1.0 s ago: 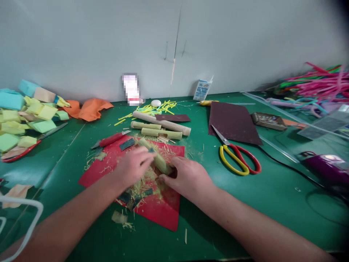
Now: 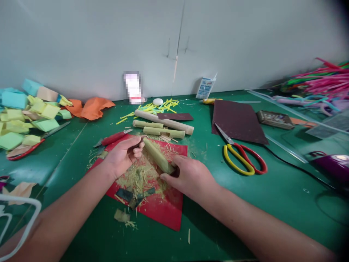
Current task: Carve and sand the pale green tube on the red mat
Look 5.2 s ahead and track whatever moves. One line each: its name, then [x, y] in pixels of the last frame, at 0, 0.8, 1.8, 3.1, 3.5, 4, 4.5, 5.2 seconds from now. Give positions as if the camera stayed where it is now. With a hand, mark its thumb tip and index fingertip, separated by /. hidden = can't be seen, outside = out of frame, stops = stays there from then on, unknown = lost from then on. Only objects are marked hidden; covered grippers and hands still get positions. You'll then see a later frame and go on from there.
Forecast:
left hand: [141, 139]/[145, 139] [139, 136]/[145, 145] [145, 142]/[147, 142] [147, 147]/[153, 147] [150, 150]/[154, 151] [142, 145]/[147, 141] [144, 146]/[146, 144] [142, 144]/[147, 140]

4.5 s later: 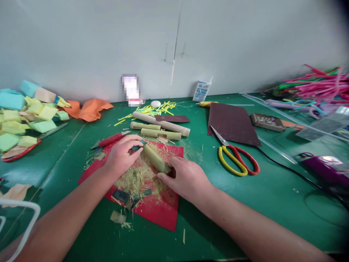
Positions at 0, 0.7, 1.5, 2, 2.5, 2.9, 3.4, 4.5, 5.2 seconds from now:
small folded sandpaper piece: [139, 146] [137, 146] [137, 146] hidden hidden hidden [155, 156] hidden hidden
left hand: [141, 147]/[143, 146] [139, 146]/[144, 141] [140, 145]/[144, 143] [146, 149]/[149, 150] [154, 158]/[158, 159] [152, 155]/[155, 156] [148, 151]/[151, 152] stops

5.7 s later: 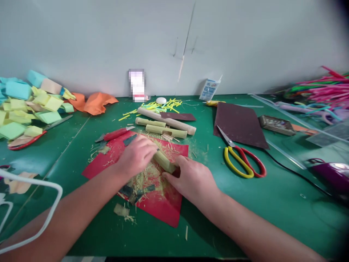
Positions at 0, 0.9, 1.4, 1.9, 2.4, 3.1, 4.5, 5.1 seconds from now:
pale green bamboo tube: [160, 158] [162, 152] [157, 156] [152, 158] [146, 157] [163, 159] [163, 162] [163, 163]
small folded sandpaper piece: hidden [171, 170] [160, 153] [125, 128] [127, 128] [147, 142] [152, 144] [148, 149]
left hand: [155, 150]/[158, 151] [164, 164]/[170, 164] [158, 153]/[164, 151] [122, 126]/[127, 124] [125, 127]/[131, 126] [147, 141]/[151, 140] [155, 150]/[157, 153] [151, 149]/[154, 144]
right hand: [168, 174]/[177, 171] [169, 173]/[178, 173] [168, 167]/[179, 168] [148, 138]/[139, 138] [160, 139]/[157, 139] [169, 173]/[174, 170] [168, 174]/[174, 175] [168, 174]/[175, 176]

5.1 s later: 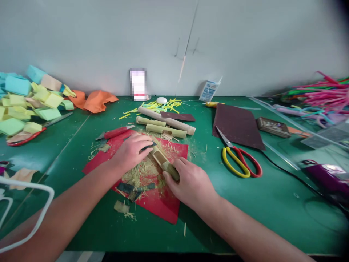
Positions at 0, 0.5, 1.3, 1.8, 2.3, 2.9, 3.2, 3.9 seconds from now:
small folded sandpaper piece: [148, 147] [152, 147] [156, 151] [156, 149] [155, 147] [158, 149] [155, 148] [153, 141]
left hand: [151, 147]/[154, 143] [152, 150]/[156, 149] [153, 149]/[156, 151] [154, 151]/[158, 152] [154, 149]/[157, 150] stops

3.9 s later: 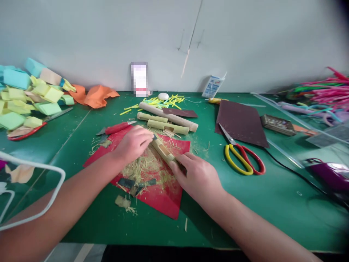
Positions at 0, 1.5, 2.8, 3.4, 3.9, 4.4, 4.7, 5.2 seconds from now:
pale green bamboo tube: [165, 151] [166, 158] [166, 155] [165, 159] [165, 157] [165, 154] [163, 153] [166, 156]
small folded sandpaper piece: [154, 138] [161, 151] [155, 139] [163, 154] [154, 141] [171, 165] [172, 164] [157, 141]
left hand: [155, 145]/[159, 145] [157, 148]/[161, 148] [153, 140]/[157, 138] [158, 148]/[161, 150] [157, 148]/[160, 150] [161, 158]/[166, 159] [163, 160]/[169, 161] [157, 146]/[161, 146]
right hand: [173, 162]/[178, 169] [172, 163]/[178, 170] [173, 167]/[178, 168] stops

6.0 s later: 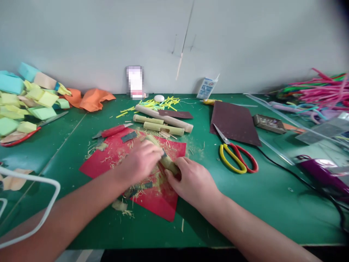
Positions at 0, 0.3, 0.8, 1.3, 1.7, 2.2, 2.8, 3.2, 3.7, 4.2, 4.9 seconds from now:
small folded sandpaper piece: [164, 155] [165, 157] [166, 159] [163, 154] [153, 138] [152, 138] [163, 154] [155, 141] [165, 156] [163, 155] [166, 159]
left hand: [158, 155]/[163, 155] [158, 153]/[163, 153] [158, 153]/[162, 154] [156, 151]/[160, 152] [155, 148]/[159, 150] [155, 149]/[159, 149] [156, 151]/[160, 152] stops

